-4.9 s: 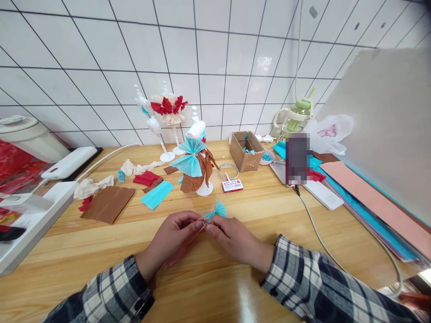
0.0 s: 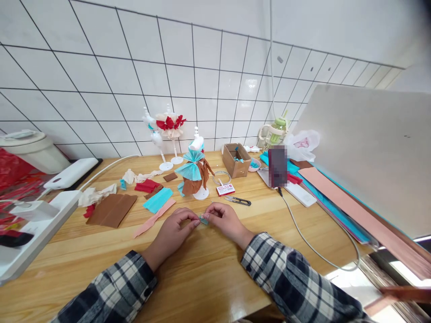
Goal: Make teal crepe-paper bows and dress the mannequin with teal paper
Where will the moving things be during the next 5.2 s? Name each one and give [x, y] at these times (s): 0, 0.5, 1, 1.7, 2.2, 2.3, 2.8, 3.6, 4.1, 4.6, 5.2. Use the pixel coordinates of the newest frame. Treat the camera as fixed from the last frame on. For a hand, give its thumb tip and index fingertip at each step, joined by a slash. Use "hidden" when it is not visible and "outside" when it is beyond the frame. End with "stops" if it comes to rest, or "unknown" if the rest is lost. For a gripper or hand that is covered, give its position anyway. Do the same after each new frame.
thin pink paper sliver: [201, 217] [200, 216] [203, 214] [201, 217] [202, 220] [203, 221] [204, 225] [207, 225] [208, 222] [208, 223] [206, 230]
left hand: [199, 221]/[199, 225] [199, 218]/[199, 222] [192, 214]/[190, 219] [194, 215]/[192, 221] [194, 214]/[192, 221] [197, 216]/[195, 220] [203, 230]/[199, 217] [206, 226]/[200, 239] [203, 226]/[199, 237] [202, 227]/[196, 238] [202, 232]/[200, 241]
right hand: [203, 216]/[207, 217] [201, 216]/[201, 218] [205, 217]/[202, 218] [207, 217]/[205, 219] [204, 228]/[206, 236] [204, 223]/[203, 225] [205, 222]/[207, 226] [208, 217]/[205, 225] [211, 218]/[216, 221] [213, 216]/[219, 220] [225, 224]/[211, 212]

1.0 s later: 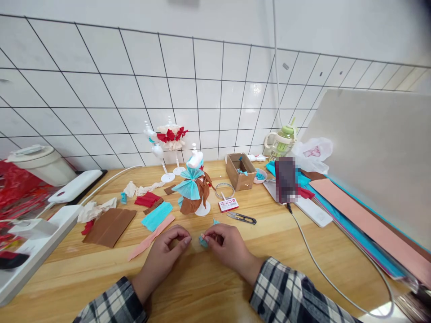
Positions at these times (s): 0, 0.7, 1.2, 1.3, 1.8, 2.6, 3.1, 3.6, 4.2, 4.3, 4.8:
thin pink paper sliver: [202, 236] [200, 241] [201, 245] [201, 246] [202, 251] [206, 252] [207, 249] [207, 250] [205, 257] [206, 258] hidden
left hand: [189, 237]/[188, 243] [192, 240]/[190, 245] [192, 240]/[190, 246] [195, 243]/[193, 245] [202, 258]/[197, 241] [204, 255]/[197, 268] [201, 254]/[197, 266] [199, 255]/[193, 267] [200, 261]/[199, 270] [201, 264]/[200, 272] [200, 255]/[199, 259]
right hand: [205, 240]/[202, 240] [207, 241]/[205, 243] [202, 257]/[205, 265] [202, 250]/[202, 251] [203, 249]/[206, 252] [207, 243]/[204, 250] [210, 244]/[216, 247] [212, 243]/[219, 247] [226, 251]/[211, 237] [213, 260]/[202, 249] [211, 247]/[211, 246]

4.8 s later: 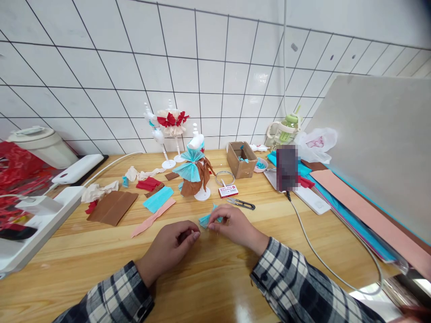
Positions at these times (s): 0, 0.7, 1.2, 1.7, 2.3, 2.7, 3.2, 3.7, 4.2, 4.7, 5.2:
small teal crepe-paper bow: [211, 216] [217, 217] [205, 196] [213, 204] [214, 208] stops
left hand: [199, 233]/[198, 237] [219, 215]/[213, 215] [209, 206]/[205, 203] [214, 209]/[211, 202] [216, 212]/[214, 210] stops
right hand: [209, 227]/[209, 226] [217, 206]/[218, 208] [246, 199]/[244, 202] [214, 211]/[216, 214] [215, 211]/[219, 215] [214, 211]/[218, 214] stops

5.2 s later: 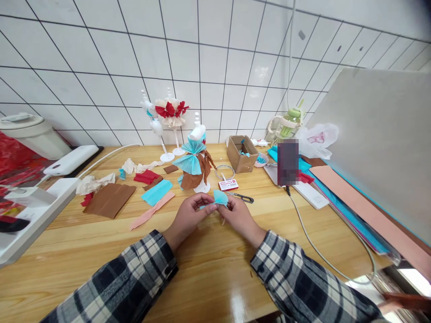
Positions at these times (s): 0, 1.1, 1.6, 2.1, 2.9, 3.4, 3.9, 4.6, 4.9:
left hand: [217, 207]/[213, 204] [212, 199]/[212, 190] [214, 201]/[217, 194] [216, 203]/[216, 204] [217, 209]/[217, 213] [213, 203]/[213, 200] [217, 207]/[215, 204] [207, 205]/[214, 199] [208, 201]/[206, 189]
right hand: [216, 205]/[216, 208] [215, 204]/[215, 204] [215, 206]/[216, 204] [216, 203]/[218, 204] [215, 207]/[217, 208] [228, 194]/[221, 189] [232, 197]/[224, 182] [218, 208]/[216, 194] [220, 207]/[216, 197]

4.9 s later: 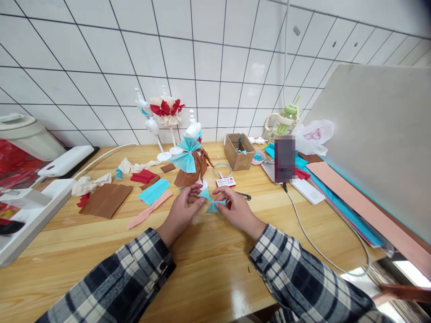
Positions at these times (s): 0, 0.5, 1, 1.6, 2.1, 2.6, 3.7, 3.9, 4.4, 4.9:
left hand: [204, 199]/[203, 187] [212, 202]/[207, 189] [209, 200]/[205, 188] [207, 199]/[202, 187] [207, 199]/[203, 186] [207, 199]/[203, 187] [205, 199]/[207, 199] [207, 196]/[209, 196] [205, 196]/[206, 195] [204, 198]/[205, 196]
right hand: [217, 205]/[213, 195] [216, 206]/[208, 197] [214, 205]/[208, 199] [217, 203]/[208, 192] [221, 202]/[210, 197] [219, 204]/[215, 192] [231, 179]/[229, 180] [226, 174]/[227, 173] [224, 184]/[223, 180] [232, 191]/[229, 170]

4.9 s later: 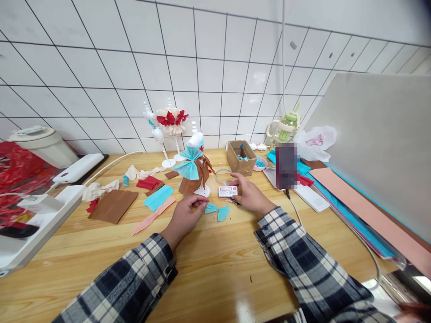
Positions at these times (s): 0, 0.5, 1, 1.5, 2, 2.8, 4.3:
small teal crepe-paper bow: [218, 210] [218, 210] [218, 210] hidden hidden hidden [203, 216]
white glue bottle with red label: [228, 190] [209, 240] [216, 221] [213, 224] [212, 228] [237, 184] [235, 187]
left hand: [206, 204]/[208, 202] [198, 193]/[199, 192] [209, 215]/[208, 218] [204, 218]/[205, 220] [202, 207]/[202, 210] [201, 201]/[201, 201] [200, 199]/[196, 198]
right hand: [235, 197]/[231, 176] [221, 243]/[204, 222] [218, 215]/[210, 207] [208, 219]/[210, 219] [207, 224]/[205, 222] [240, 189]/[240, 178] [213, 223]/[201, 210]

